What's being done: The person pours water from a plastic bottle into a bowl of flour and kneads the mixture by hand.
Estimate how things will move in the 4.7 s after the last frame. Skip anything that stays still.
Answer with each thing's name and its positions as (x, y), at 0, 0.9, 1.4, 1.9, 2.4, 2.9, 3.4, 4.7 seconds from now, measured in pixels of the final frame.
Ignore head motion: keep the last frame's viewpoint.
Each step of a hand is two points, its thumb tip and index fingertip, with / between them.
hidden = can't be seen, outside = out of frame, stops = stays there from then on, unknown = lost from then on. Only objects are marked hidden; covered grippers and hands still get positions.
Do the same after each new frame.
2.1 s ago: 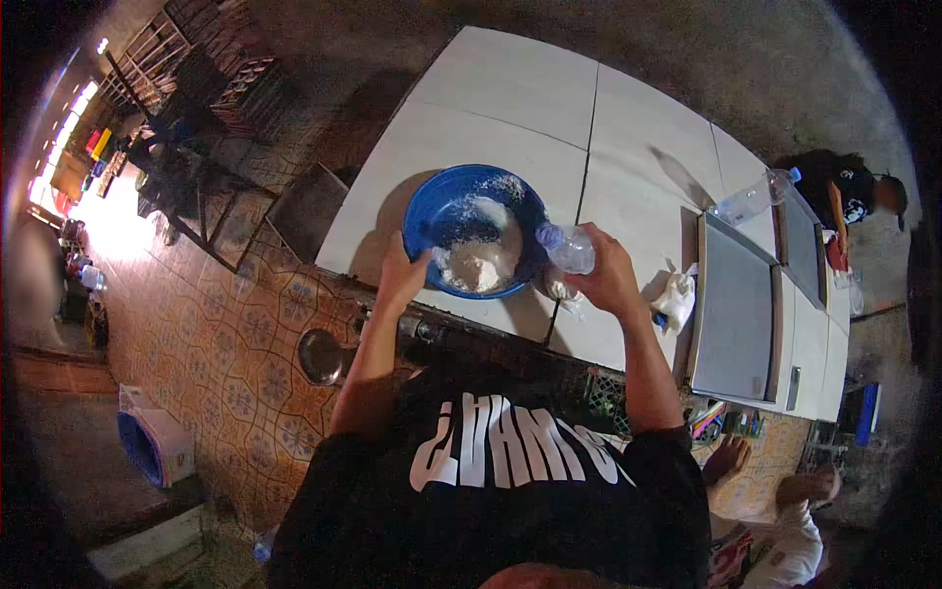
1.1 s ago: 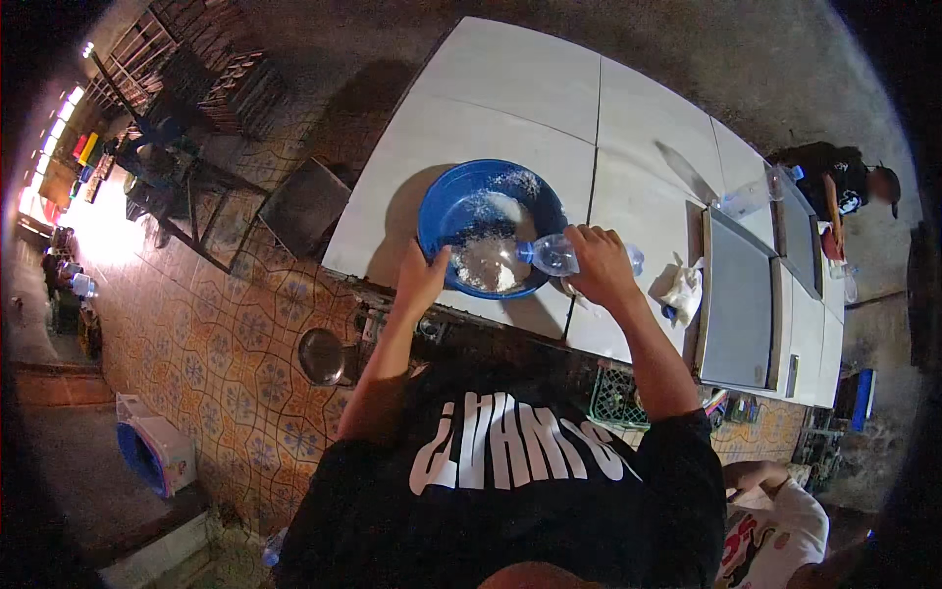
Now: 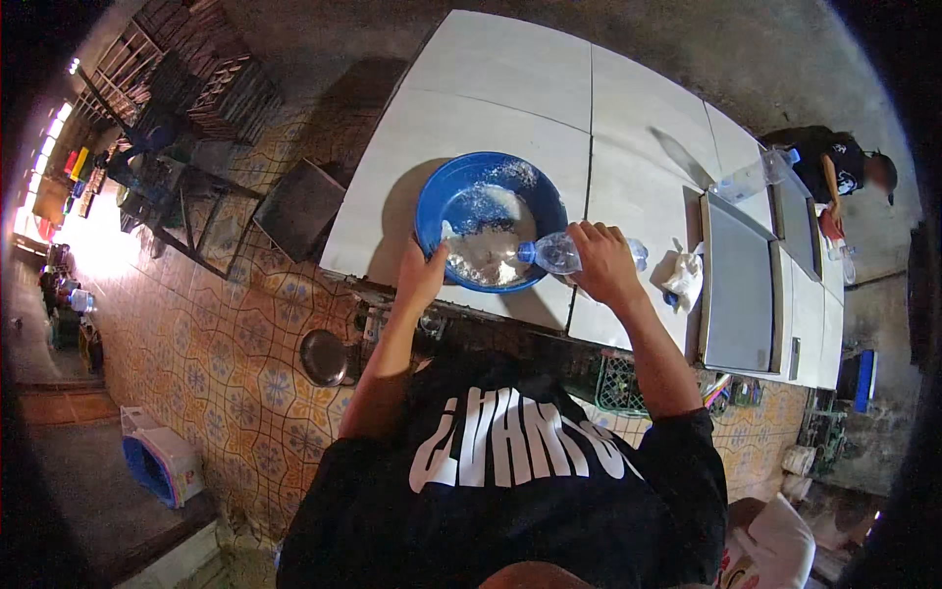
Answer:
clear plastic water bottle: (580, 253) (577, 252) (576, 257) (581, 260) (579, 260) (622, 231) (646, 247) (646, 249)
right hand: (572, 268)/(573, 231) (564, 268)/(570, 231) (568, 271)/(569, 233) (571, 272)/(573, 235) (571, 265)/(573, 234) (601, 246)/(619, 221) (621, 240)/(639, 228) (558, 277)/(568, 263)

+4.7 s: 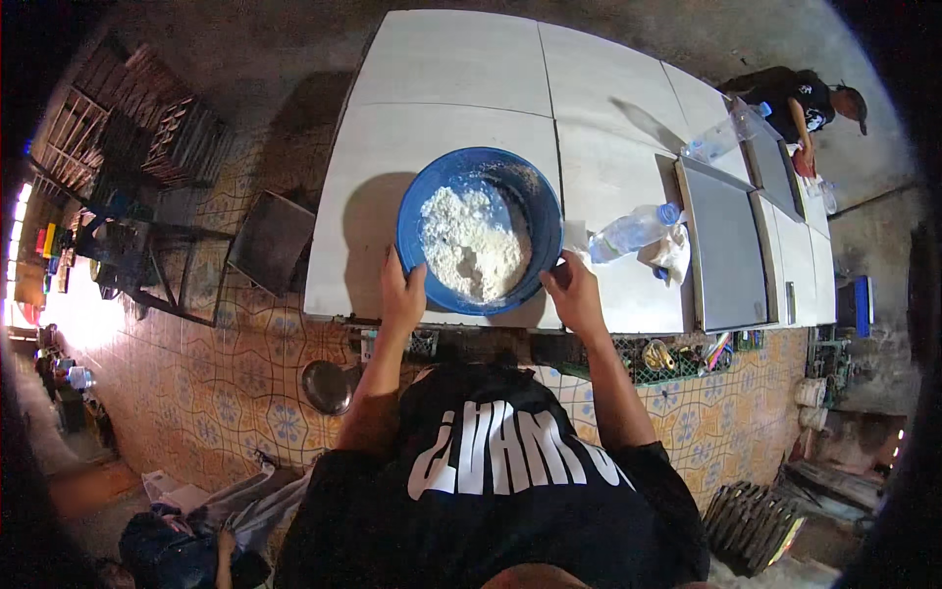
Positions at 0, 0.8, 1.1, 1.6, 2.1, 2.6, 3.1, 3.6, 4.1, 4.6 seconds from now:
right hand: (544, 274)/(552, 257) (533, 264)/(542, 236) (496, 231)/(504, 198) (479, 266)/(471, 254) (504, 301)/(491, 284) (492, 292)/(488, 289) (481, 306)/(493, 295) (505, 287)/(517, 284) (508, 280)/(518, 279) (484, 310)/(490, 298)

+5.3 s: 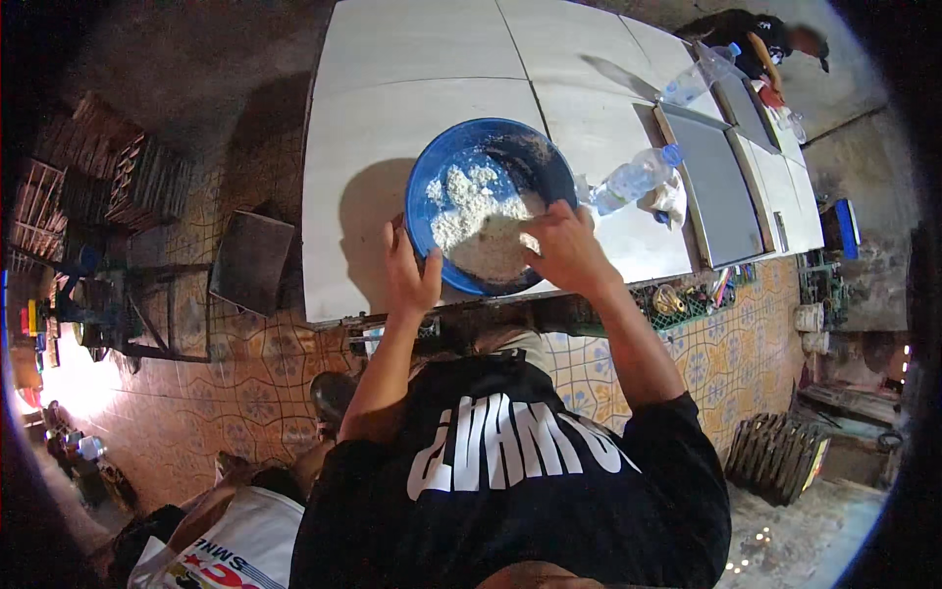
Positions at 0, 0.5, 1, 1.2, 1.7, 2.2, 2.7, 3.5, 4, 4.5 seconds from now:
right hand: (523, 261)/(525, 248) (510, 251)/(487, 232) (517, 232)/(497, 206) (491, 216)/(475, 182) (533, 251)/(518, 242) (496, 259)/(483, 245) (531, 226)/(509, 205) (477, 212)/(459, 188) (521, 259)/(518, 230) (508, 249)/(500, 238)

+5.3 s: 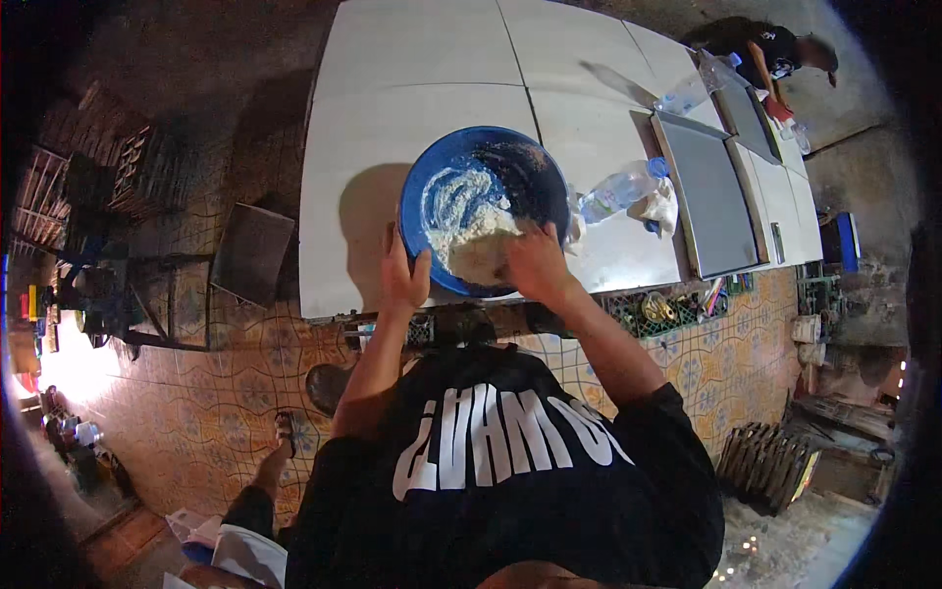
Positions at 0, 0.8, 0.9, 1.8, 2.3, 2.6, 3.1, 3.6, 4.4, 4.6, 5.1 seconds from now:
white flour dough: (480, 247) (476, 247) (480, 244) (469, 237) (465, 247) (457, 243) (475, 249) (465, 238) (468, 248) (466, 244) (474, 248)
right hand: (508, 262)/(505, 245) (518, 263)/(501, 247) (512, 265)/(500, 249) (493, 259)/(487, 258) (497, 278)/(493, 274) (463, 255)/(455, 247) (531, 247)/(511, 238) (478, 273)/(469, 265) (508, 249)/(497, 240) (494, 252)/(487, 229) (507, 251)/(516, 234)

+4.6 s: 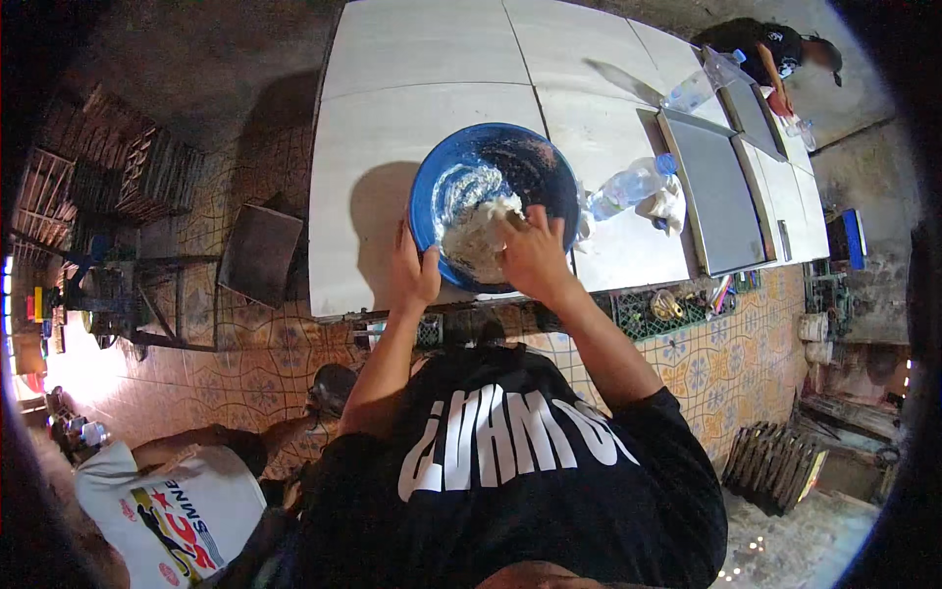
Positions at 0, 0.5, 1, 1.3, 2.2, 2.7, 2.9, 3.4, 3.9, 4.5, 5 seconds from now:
left hand: (434, 245)/(416, 206) (433, 245)/(418, 203) (431, 244)/(416, 204) (432, 244)/(420, 212) (437, 234)/(406, 195) (434, 233)/(412, 184) (434, 233)/(414, 183) (434, 231)/(414, 182) (436, 225)/(420, 176) stops
right hand: (506, 249)/(499, 226) (519, 248)/(527, 231) (505, 242)/(506, 220) (482, 252)/(496, 234) (463, 250)/(467, 239) (522, 264)/(505, 270) (511, 243)/(498, 250) (477, 243)/(464, 232) (551, 257)/(529, 264) (507, 242)/(499, 233) (508, 247)/(488, 232)

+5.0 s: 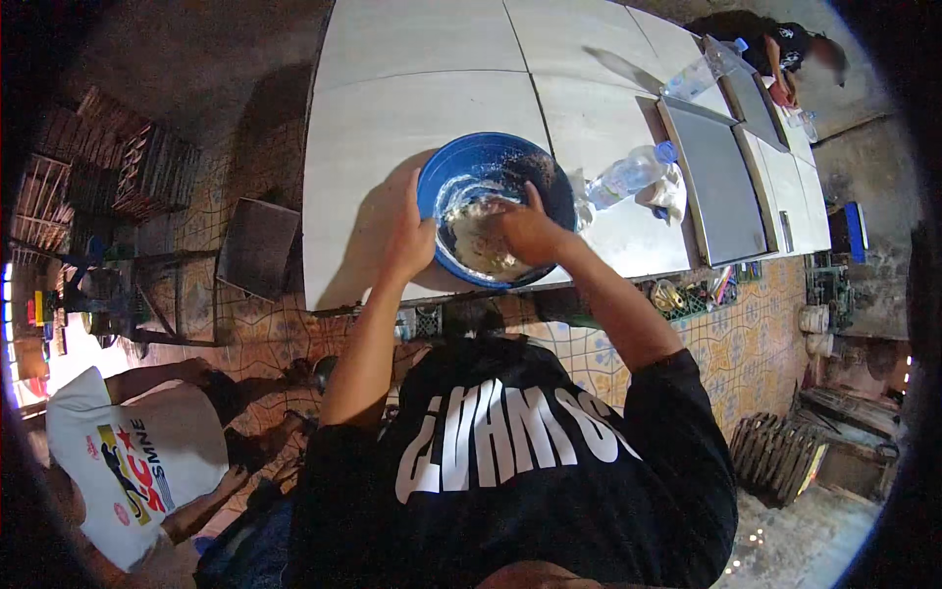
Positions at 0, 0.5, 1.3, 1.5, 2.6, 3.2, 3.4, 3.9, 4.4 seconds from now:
left hand: (427, 219)/(414, 171) (424, 217)/(414, 170) (427, 217)/(416, 170) (429, 217)/(416, 170) (429, 218)/(414, 165) (430, 218)/(414, 173) (432, 218)/(418, 171) (431, 219)/(412, 194) (418, 219)/(400, 197)
right hand: (503, 237)/(482, 222) (539, 267)/(513, 279) (500, 255)/(493, 246) (524, 260)/(510, 256) (474, 258)/(472, 245) (503, 267)/(497, 266) (479, 263)/(468, 254) (468, 255)/(468, 246) (511, 244)/(506, 244)

